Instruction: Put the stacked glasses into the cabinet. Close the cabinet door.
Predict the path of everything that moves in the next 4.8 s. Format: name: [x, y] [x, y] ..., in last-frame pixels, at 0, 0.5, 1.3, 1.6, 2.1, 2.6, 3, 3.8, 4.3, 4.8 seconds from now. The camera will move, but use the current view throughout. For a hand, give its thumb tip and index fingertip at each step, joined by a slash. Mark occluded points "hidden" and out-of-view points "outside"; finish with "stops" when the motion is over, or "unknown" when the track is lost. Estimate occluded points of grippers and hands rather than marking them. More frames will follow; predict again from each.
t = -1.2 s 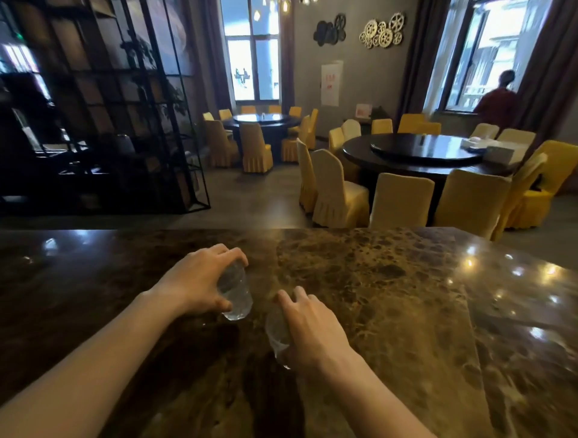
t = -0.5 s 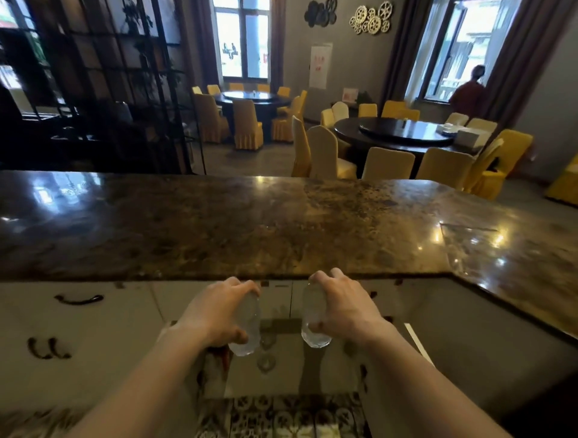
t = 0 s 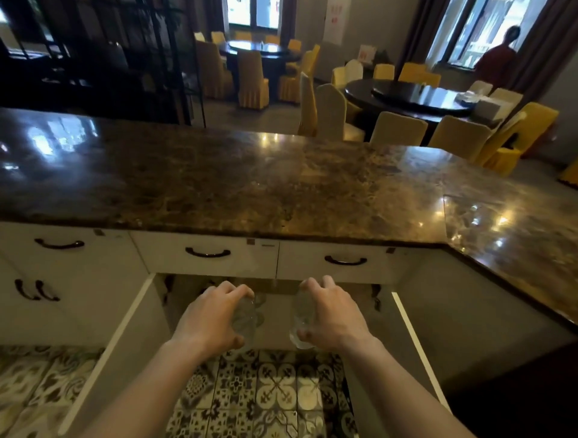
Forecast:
clear drinking glass: [244, 323] [262, 353] [273, 332] [279, 322] [281, 318] [281, 318] stops
clear drinking glass: [304, 319] [298, 335] [283, 309] [280, 300] [274, 297] [273, 297] [274, 299] stops
left hand: [249, 340]/[257, 290] [270, 362]/[269, 327] [274, 339]/[275, 319] [277, 330]/[279, 311] [279, 327]/[281, 306] [280, 327]/[281, 305] [281, 321]/[275, 304] [273, 335]/[267, 324] [280, 340]/[273, 329] [286, 407]/[279, 385]
right hand: [295, 329]/[301, 283] [295, 345]/[296, 315] [279, 316]/[284, 297] [278, 306]/[281, 289] [271, 302]/[274, 285] [269, 302]/[272, 285] [276, 292]/[279, 287] [283, 325]/[289, 319] [285, 335]/[294, 333] [292, 390]/[300, 377]

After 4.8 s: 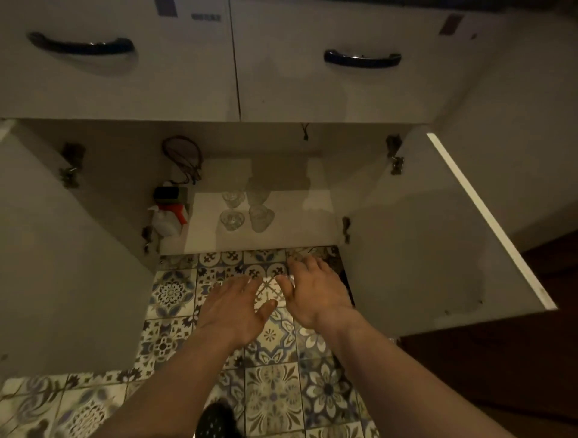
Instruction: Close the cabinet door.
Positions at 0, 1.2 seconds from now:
white cabinet door: [63, 262] [34, 257]
white cabinet door: [438, 248] [405, 246]
left hand: [273, 298]/[261, 273] [33, 300]/outside
right hand: [280, 275]/[292, 260] [430, 283]/[489, 265]

